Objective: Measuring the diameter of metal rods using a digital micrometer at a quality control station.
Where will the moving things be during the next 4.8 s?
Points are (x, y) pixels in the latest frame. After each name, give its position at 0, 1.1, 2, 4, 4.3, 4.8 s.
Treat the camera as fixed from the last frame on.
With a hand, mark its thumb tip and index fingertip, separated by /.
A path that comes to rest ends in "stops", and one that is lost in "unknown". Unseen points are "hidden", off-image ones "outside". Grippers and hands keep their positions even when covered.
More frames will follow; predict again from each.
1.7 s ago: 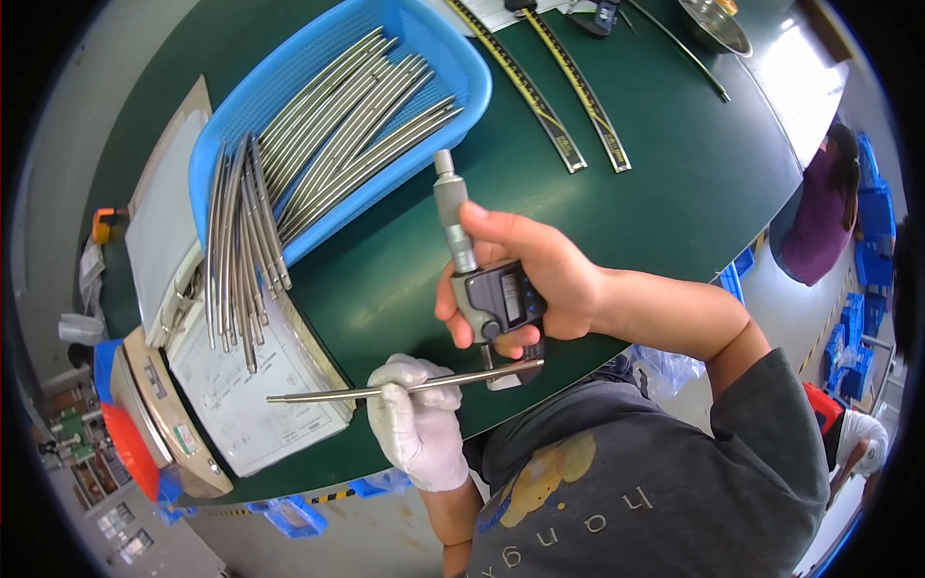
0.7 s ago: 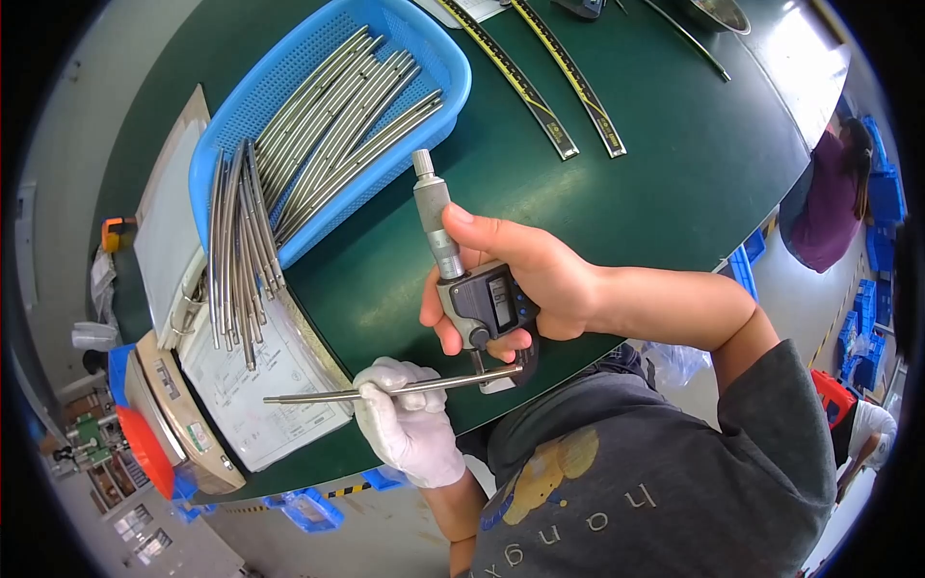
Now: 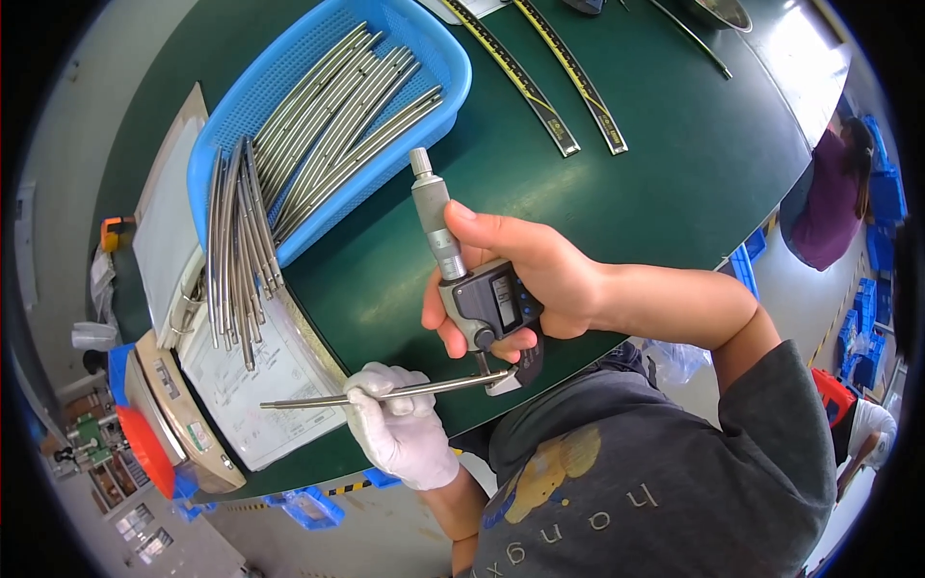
left hand: (350, 396)/(386, 392) (386, 390)/(424, 386) (394, 385)/(428, 381) (390, 378)/(427, 381) stops

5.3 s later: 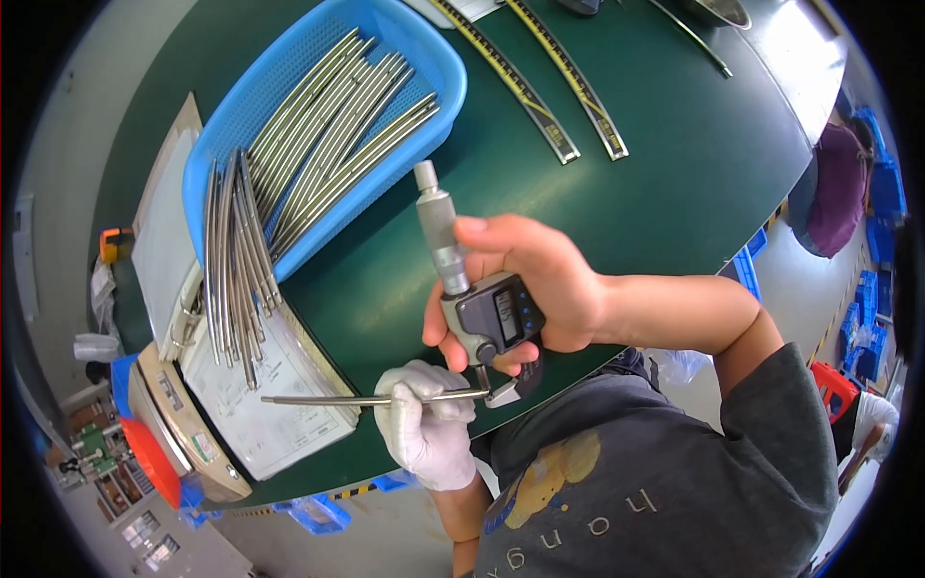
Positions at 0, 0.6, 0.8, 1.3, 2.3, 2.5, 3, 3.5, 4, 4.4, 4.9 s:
digital micrometer: (468, 293) (438, 310) (445, 299) (443, 296) (490, 289) (482, 292) (478, 300) stops
steel rod: (376, 400) hidden hidden hidden (259, 473) (319, 459) (388, 409) stops
left hand: (389, 391)/(427, 392) (301, 450)/(338, 460) (292, 439)/(298, 450) (272, 467)/(245, 456) (264, 440)/(299, 432) (319, 440)/(368, 429) (407, 387)/(452, 394) (413, 384)/(458, 392) stops
right hand: (465, 212)/(440, 343) (417, 253)/(413, 338) (425, 247)/(418, 329) (421, 257)/(415, 327) (501, 235)/(464, 308) (493, 212)/(458, 319) (476, 223)/(449, 336) (471, 226)/(443, 340) (475, 218)/(444, 336) (464, 226)/(448, 344) (474, 217)/(442, 337)

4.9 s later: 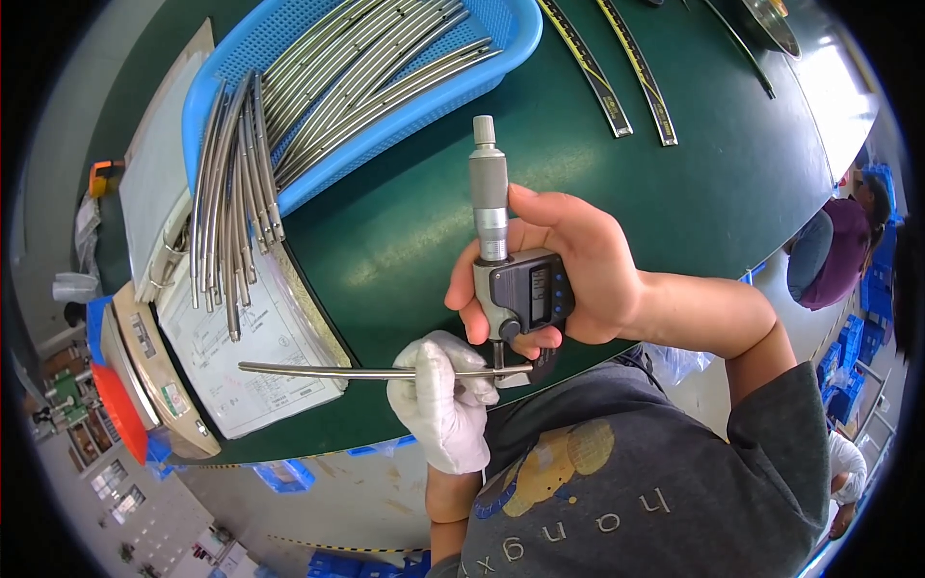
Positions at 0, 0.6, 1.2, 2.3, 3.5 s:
digital micrometer: (504, 263) (496, 265) (501, 260) (500, 265) (544, 231)
steel rod: (384, 374) (383, 373) (379, 372) (371, 372) (395, 444)
left hand: (416, 348)/(464, 365) (401, 348)/(449, 362) (400, 343)/(445, 359) (385, 342)/(432, 356) (438, 385)/(447, 369)
right hand: (516, 174)/(460, 302) (505, 173)/(453, 302) (513, 171)/(459, 302) (505, 177)/(464, 307) (556, 145)/(507, 238)

